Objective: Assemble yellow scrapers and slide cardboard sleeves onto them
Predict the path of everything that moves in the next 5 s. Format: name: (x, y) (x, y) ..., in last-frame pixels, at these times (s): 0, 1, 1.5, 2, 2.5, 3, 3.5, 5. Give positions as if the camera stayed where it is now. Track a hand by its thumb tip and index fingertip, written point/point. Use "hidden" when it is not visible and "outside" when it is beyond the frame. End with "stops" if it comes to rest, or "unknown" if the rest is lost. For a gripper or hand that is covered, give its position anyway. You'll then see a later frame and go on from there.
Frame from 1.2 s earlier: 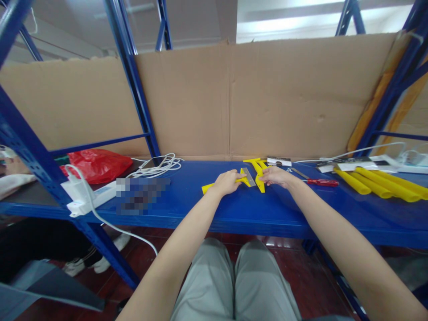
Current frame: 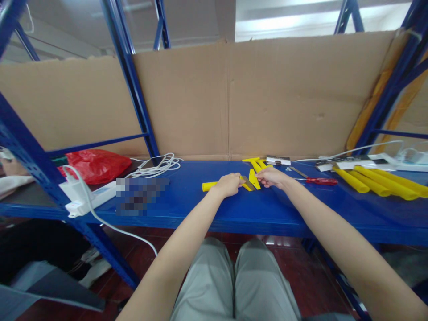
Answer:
right hand: (255, 176)/(257, 176) (246, 177)/(251, 179) (246, 178)/(250, 178) (246, 178)/(250, 178) (249, 171)/(252, 172) (250, 172)/(248, 167) (249, 173)/(249, 168) (292, 167)/(291, 167)

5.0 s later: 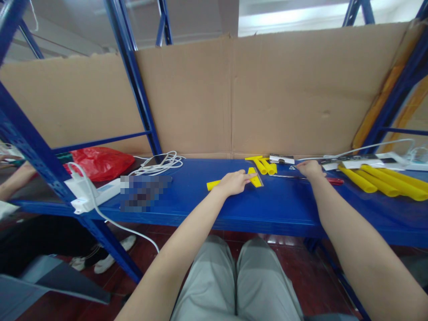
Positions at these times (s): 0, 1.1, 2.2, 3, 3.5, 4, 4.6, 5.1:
left hand: (248, 180)/(255, 175) (248, 180)/(255, 175) (249, 182)/(257, 179) (250, 182)/(258, 180) (250, 182)/(258, 180) (252, 184)/(260, 181) (244, 176)/(254, 172) (246, 178)/(251, 166)
right hand: (296, 166)/(294, 166) (290, 168)/(290, 167) (259, 166)/(260, 168) (255, 170)/(257, 173) (256, 170)/(258, 173) (257, 172)/(259, 174) (254, 171)/(252, 170) (253, 176)/(255, 174)

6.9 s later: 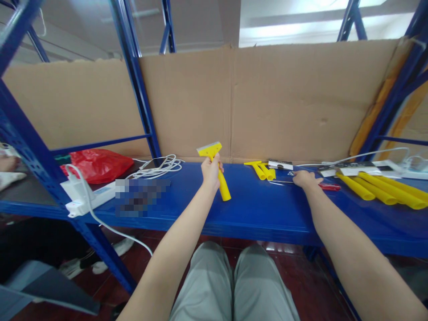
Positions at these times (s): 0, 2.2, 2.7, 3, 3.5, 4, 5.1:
yellow scraper with metal blade: (219, 172) (230, 193) stops
yellow scraper clamp plate: (211, 151) (238, 174) (239, 174) (241, 175) (243, 176) (242, 173) (241, 172)
small silver screw: hidden (289, 176) (269, 168) (249, 177) (249, 178) (251, 173) (249, 176)
left hand: (220, 153)/(217, 159) (246, 178)/(243, 178) (246, 180)/(244, 178) stops

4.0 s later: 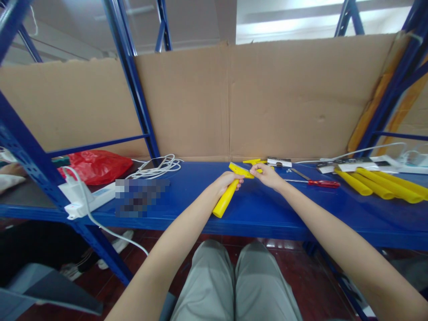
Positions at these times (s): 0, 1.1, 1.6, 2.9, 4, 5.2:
red-handled screwdriver: (310, 183) (310, 183) (310, 183) (310, 183) (310, 183) (298, 182)
right hand: (249, 170)/(251, 173) (246, 173)/(249, 176) (246, 173)/(249, 175) (245, 171)/(248, 173) (274, 161)/(273, 162) (310, 182)/(311, 181)

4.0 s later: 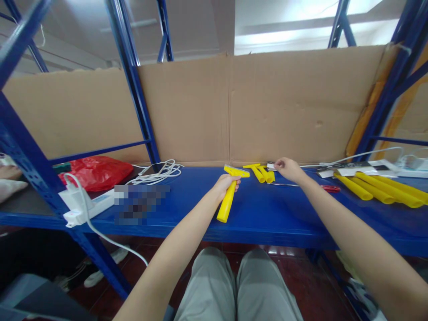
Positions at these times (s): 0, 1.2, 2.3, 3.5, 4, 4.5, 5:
yellow scraper clamp plate: (236, 172) (235, 172) (227, 172) (230, 175) stops
red-handled screwdriver: (298, 185) (298, 187) (273, 170) (272, 178) (272, 181) (272, 185) (269, 186)
left hand: (243, 177)/(241, 177) (239, 178)/(238, 177) (235, 178)/(231, 177) (235, 182)/(235, 182) (235, 183)/(237, 182) (235, 185)/(237, 185) (233, 186)/(234, 186)
right hand: (273, 166)/(273, 167) (310, 186)/(311, 186) (284, 171)/(282, 168) (281, 177)/(279, 174) (281, 181)/(280, 179) (281, 187)/(279, 187) (276, 186)/(276, 190)

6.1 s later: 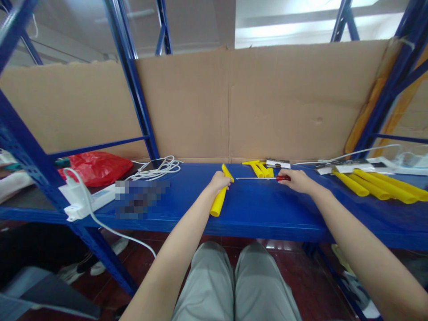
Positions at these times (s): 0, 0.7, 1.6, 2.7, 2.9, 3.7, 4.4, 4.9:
right hand: (278, 179)/(279, 180) (278, 179)/(277, 181) (274, 179)/(271, 179) (270, 181)/(271, 179) stops

